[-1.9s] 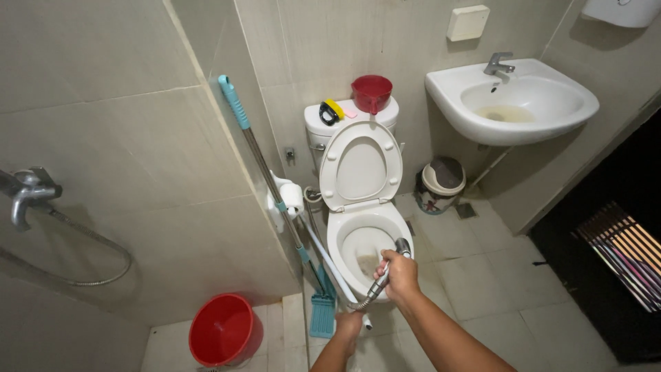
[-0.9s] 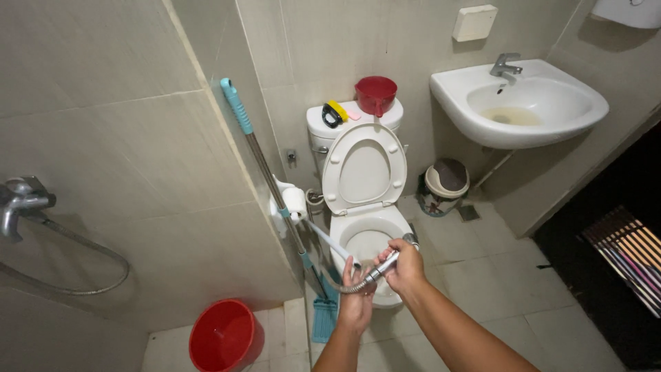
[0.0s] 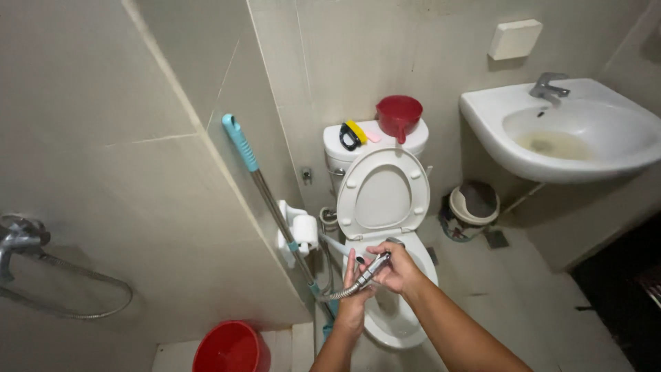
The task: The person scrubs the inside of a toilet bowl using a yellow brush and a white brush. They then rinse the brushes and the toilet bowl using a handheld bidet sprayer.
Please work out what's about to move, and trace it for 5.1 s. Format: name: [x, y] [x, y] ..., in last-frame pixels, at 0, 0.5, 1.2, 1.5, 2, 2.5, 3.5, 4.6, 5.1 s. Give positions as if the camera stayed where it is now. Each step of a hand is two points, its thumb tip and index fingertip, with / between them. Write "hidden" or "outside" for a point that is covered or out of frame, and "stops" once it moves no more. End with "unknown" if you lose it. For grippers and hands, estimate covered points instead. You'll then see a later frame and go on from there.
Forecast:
chrome handheld bidet sprayer: [381, 259] [372, 212] [355, 176] [348, 157] [342, 148] [340, 149] [338, 151] [367, 172] [396, 223]
long white-handled broom: [336, 245] [337, 217] [335, 194] [329, 181] [312, 154] [304, 144] [292, 138] [295, 161] [295, 161]
left hand: [375, 291]/[352, 252] [377, 261]/[355, 235] [333, 199]/[332, 189] [336, 174]/[327, 168] [315, 136]/[311, 141] [306, 127]/[302, 129] [297, 131]/[279, 126] [354, 182]/[360, 184] [391, 247]/[383, 228]
right hand: [379, 248]/[372, 249] [366, 198]/[351, 201] [346, 163]/[337, 167] [336, 148]/[327, 151] [333, 139]/[327, 142] [332, 142]/[326, 146] [329, 147]/[324, 147] [356, 172]/[355, 174] [379, 224]/[381, 231]

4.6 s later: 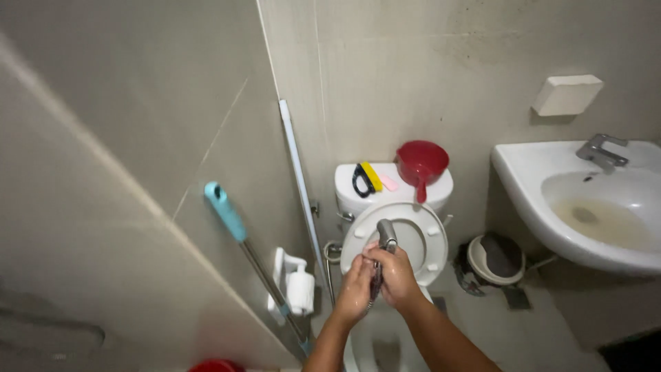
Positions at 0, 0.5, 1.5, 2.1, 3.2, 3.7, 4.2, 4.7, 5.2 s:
chrome handheld bidet sprayer: [383, 251] [414, 329] outside outside outside outside outside outside outside
left hand: [367, 260]/[373, 259] [404, 358]/[396, 327] outside outside outside outside outside outside outside
right hand: [371, 253]/[369, 254] [393, 331]/[395, 340] outside outside outside outside outside outside outside

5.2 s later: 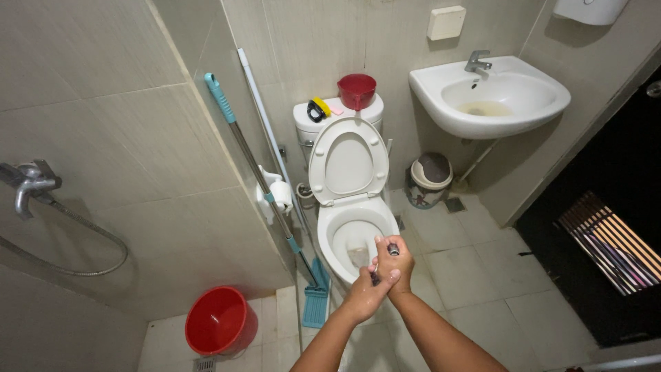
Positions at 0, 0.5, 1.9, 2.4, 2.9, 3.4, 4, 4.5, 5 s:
chrome handheld bidet sprayer: [385, 260] [381, 265] [348, 289] [346, 292] [343, 294] [360, 318] [349, 334] [322, 339] [319, 333]
left hand: [396, 272]/[371, 267] [391, 276]/[371, 269] [348, 303]/[336, 305] [341, 307]/[333, 316] [339, 311]/[332, 317] [349, 332]/[341, 336] [330, 348]/[324, 350] [310, 358]/[305, 349] [316, 367]/[306, 348]
right hand: [377, 237]/[381, 246] [374, 243]/[378, 252] [338, 270]/[342, 277] [339, 272]/[342, 277] [335, 273]/[338, 280] [362, 290]/[363, 298] [351, 308]/[352, 316] [332, 304]/[328, 309] [327, 300]/[321, 309]

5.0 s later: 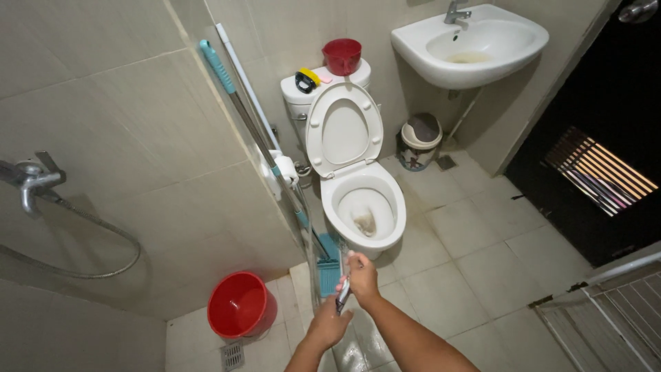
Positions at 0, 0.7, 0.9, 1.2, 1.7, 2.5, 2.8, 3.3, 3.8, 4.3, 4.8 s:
chrome handheld bidet sprayer: [348, 283] [359, 275] [361, 273] [362, 274] [363, 270] [365, 267] [352, 270] [353, 269] [342, 273] [348, 278] [363, 273]
left hand: [351, 312]/[338, 299] [351, 294]/[347, 292] [355, 293]/[352, 291] [354, 301]/[352, 294] [353, 292]/[353, 287] [355, 291]/[351, 290] [341, 288]/[338, 286] [336, 276]/[345, 289] [354, 272]/[336, 270] [354, 276]/[338, 277] [372, 271]/[355, 273]
right hand: [352, 253]/[346, 262] [356, 255]/[356, 266] [355, 257]/[356, 266] [357, 255]/[357, 267] [356, 250]/[357, 261] [351, 246]/[360, 250] [346, 263]/[351, 252] [342, 258]/[352, 252] [328, 265]/[341, 260] [335, 269]/[346, 271] [356, 264]/[364, 267]

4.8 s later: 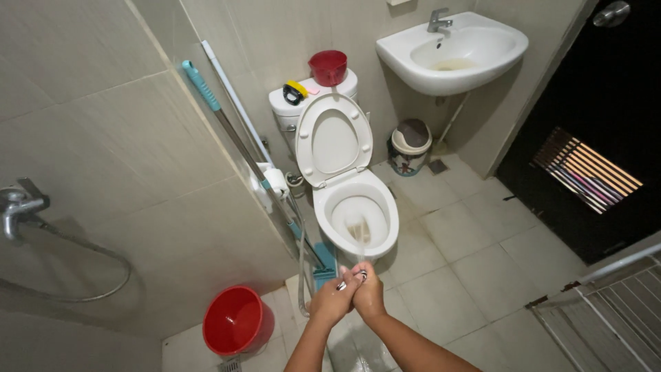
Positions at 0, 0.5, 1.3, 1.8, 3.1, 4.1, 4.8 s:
chrome handheld bidet sprayer: [352, 280] [356, 273] [370, 232] [392, 216] [378, 199] [382, 216] [382, 219]
left hand: [360, 277]/[345, 280] [364, 270]/[351, 271] [371, 222]/[362, 251] [393, 205]/[387, 236] [380, 195]/[375, 218] [392, 211]/[386, 228] [388, 219]/[382, 222]
right hand: [345, 272]/[353, 274] [347, 261]/[357, 267] [357, 221]/[365, 230] [375, 204]/[384, 214] [367, 193]/[378, 192] [379, 206]/[378, 212] [378, 213]/[374, 213]

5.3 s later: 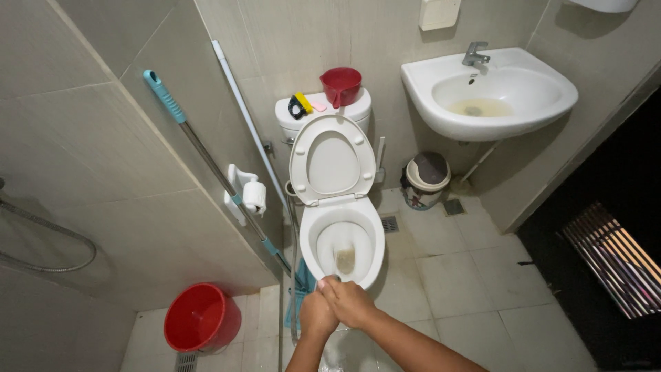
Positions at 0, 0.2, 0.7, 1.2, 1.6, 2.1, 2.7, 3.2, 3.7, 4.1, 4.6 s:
chrome handheld bidet sprayer: [332, 286] [330, 287] [320, 289] [315, 287] [315, 285] [316, 289] [314, 294] [312, 299] [318, 301] [318, 298] [302, 289]
left hand: [340, 289]/[334, 292] [337, 291]/[332, 295] [326, 294]/[323, 300] [317, 292]/[315, 305] [318, 291]/[314, 302] [315, 294]/[313, 310] [317, 297]/[314, 311] [317, 298]/[314, 310] [321, 301]/[318, 307] [320, 299]/[318, 306] [303, 287]/[298, 297]
right hand: [322, 282]/[323, 290] [320, 285]/[322, 293] [308, 289]/[314, 298] [300, 287]/[309, 296] [299, 287]/[308, 295] [304, 288]/[311, 297] [311, 288]/[316, 299] [310, 288]/[315, 300] [316, 288]/[318, 297] [316, 285]/[318, 295] [301, 274]/[303, 285]

